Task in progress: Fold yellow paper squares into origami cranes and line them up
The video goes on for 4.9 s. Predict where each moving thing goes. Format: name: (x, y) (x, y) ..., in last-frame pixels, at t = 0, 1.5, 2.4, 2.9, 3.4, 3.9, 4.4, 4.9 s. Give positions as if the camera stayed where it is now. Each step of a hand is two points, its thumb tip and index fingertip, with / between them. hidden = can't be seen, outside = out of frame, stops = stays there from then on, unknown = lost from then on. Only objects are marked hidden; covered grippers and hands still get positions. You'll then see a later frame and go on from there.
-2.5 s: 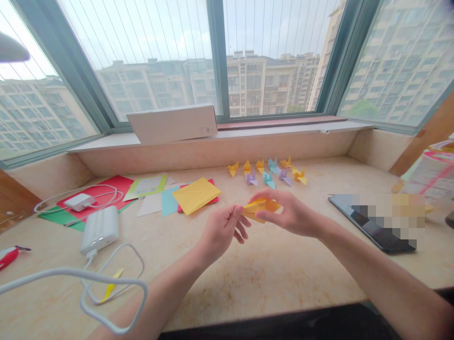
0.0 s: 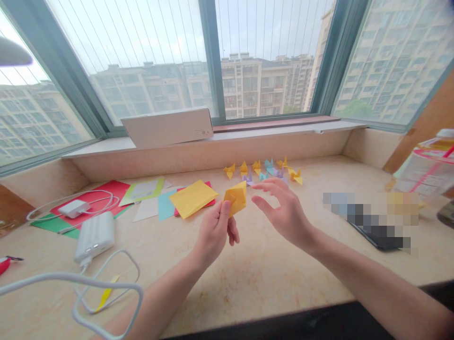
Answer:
partly folded yellow origami paper: (236, 197) (250, 195) (245, 198) (241, 199) (244, 195) (244, 198) (246, 199) (248, 199)
left hand: (232, 202)/(233, 219) (247, 211)/(253, 221) (241, 208)/(242, 226) (235, 202)/(237, 221) (239, 207)/(238, 226) (239, 208)/(241, 223) (242, 211)/(243, 228) (252, 220)/(255, 229)
right hand: (252, 200)/(250, 191) (249, 202)/(257, 187) (244, 209)/(252, 192) (244, 213)/(243, 206) (245, 210)/(245, 204) (245, 208)/(250, 189) (245, 207)/(250, 186) (247, 207)/(251, 207)

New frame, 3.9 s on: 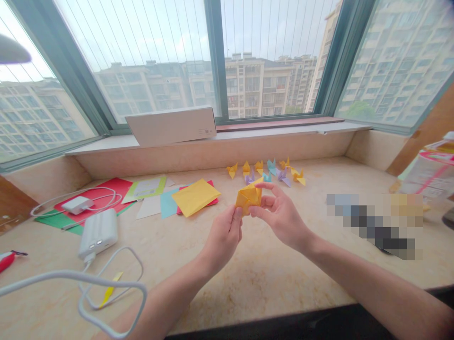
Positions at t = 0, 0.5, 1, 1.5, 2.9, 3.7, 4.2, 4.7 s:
partly folded yellow origami paper: (248, 197) (250, 199) (252, 198) (249, 207) (248, 201) (251, 196) (254, 201) (254, 204)
left hand: (243, 207)/(244, 223) (246, 210)/(246, 227) (256, 220)/(259, 229) (247, 209)/(249, 220) (246, 209)/(248, 222) (240, 208)/(244, 220) (245, 208)/(244, 226) (241, 213)/(246, 230)
right hand: (249, 208)/(254, 188) (249, 206)/(253, 185) (251, 207)/(255, 207) (250, 213)/(249, 210) (249, 205)/(249, 209) (246, 203)/(242, 206) (243, 205)/(243, 213) (246, 210)/(248, 222)

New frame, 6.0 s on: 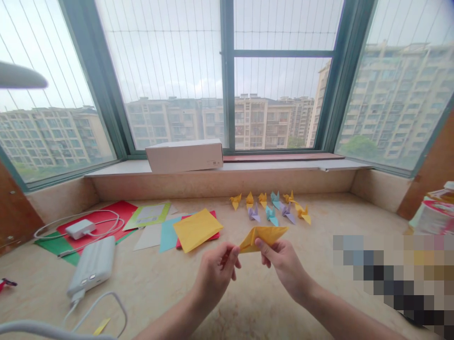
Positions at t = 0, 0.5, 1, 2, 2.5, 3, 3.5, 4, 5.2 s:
partly folded yellow origami paper: (261, 237) (257, 239) (249, 232) (248, 236) (245, 237) (247, 240) (248, 242) (252, 242) (249, 251)
left hand: (239, 249)/(238, 264) (244, 252)/(243, 248) (242, 249)/(242, 258) (241, 241)/(243, 248) (238, 239)/(240, 245) (243, 244)/(245, 245) (244, 244)/(248, 243) (253, 255)/(253, 243) (247, 247)/(251, 248)
right hand: (255, 239)/(263, 264) (253, 243)/(260, 265) (253, 247)/(261, 221) (260, 240)/(252, 241) (258, 252)/(250, 255) (258, 250)/(249, 242) (254, 255)/(246, 249) (254, 256)/(252, 257) (254, 256)/(250, 261)

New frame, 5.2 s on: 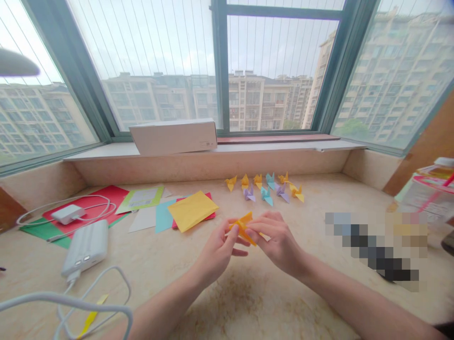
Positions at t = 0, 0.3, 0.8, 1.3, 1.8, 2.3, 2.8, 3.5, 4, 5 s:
partly folded yellow origami paper: (243, 229) (244, 229) (241, 226) (241, 224) (249, 240) (252, 237) (245, 225) (243, 225) (235, 233) (246, 239)
left hand: (242, 224)/(245, 226) (242, 226)/(241, 224) (242, 225)/(238, 219) (241, 226)/(241, 215) (249, 235)/(257, 227) (245, 233)/(256, 225) (242, 225)/(252, 224) (239, 224)/(245, 215) (244, 234)/(238, 213) (242, 229)/(252, 233)
right hand: (248, 232)/(245, 237) (255, 225)/(253, 227) (255, 231)/(249, 232) (249, 235)/(243, 237) (255, 227)/(248, 227) (259, 225)/(250, 226) (245, 244)/(241, 236) (250, 235)/(250, 238) (250, 245)/(244, 242) (253, 223)/(254, 221)

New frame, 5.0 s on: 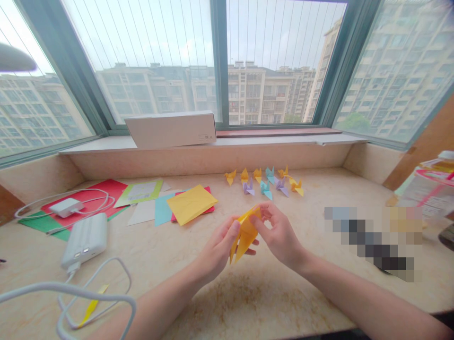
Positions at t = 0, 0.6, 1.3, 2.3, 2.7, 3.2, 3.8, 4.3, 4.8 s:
partly folded yellow origami paper: (245, 232) (245, 230) (246, 232) (249, 237) (248, 244) (246, 245) (246, 245) (248, 246) (235, 225)
left hand: (240, 222)/(251, 227) (246, 225)/(250, 227) (241, 223)/(251, 225) (247, 229)/(251, 238) (246, 225)/(252, 243) (251, 229)/(252, 242) (249, 231)/(249, 243) (250, 233)/(246, 249) (232, 215)/(233, 217)
right hand: (252, 216)/(253, 214) (254, 214)/(250, 220) (253, 218)/(251, 214) (255, 216)/(254, 210) (249, 219)/(251, 211) (251, 217)/(250, 211) (249, 219)/(251, 210) (251, 217)/(248, 219) (240, 231)/(241, 219)

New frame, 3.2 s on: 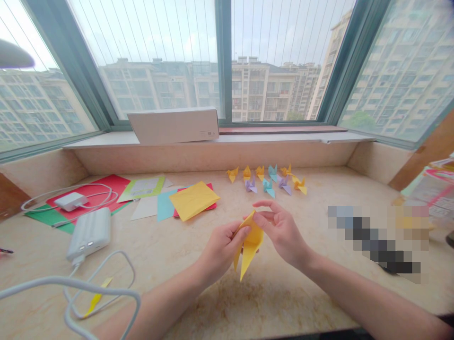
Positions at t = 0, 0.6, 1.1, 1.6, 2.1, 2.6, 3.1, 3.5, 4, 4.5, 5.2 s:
partly folded yellow origami paper: (249, 242) (249, 242) (250, 243) (237, 222) (247, 224) (248, 219) (247, 217) (251, 216) (256, 225) (254, 223) (255, 212)
left hand: (254, 226)/(254, 239) (252, 228)/(251, 240) (253, 230)/(248, 246) (235, 212)/(236, 214) (244, 220)/(244, 224) (235, 211)/(243, 219) (230, 206)/(235, 216) (234, 208)/(237, 218) (241, 221)/(243, 236) (244, 221)/(242, 239) (241, 214)/(242, 223)
right hand: (254, 214)/(253, 208) (252, 216)/(254, 207) (254, 215)/(251, 216) (242, 228)/(244, 216) (256, 223)/(250, 219) (259, 220)/(249, 222) (255, 221)/(246, 220) (256, 214)/(255, 203) (255, 215)/(252, 218) (254, 215)/(251, 215) (262, 203)/(262, 201)

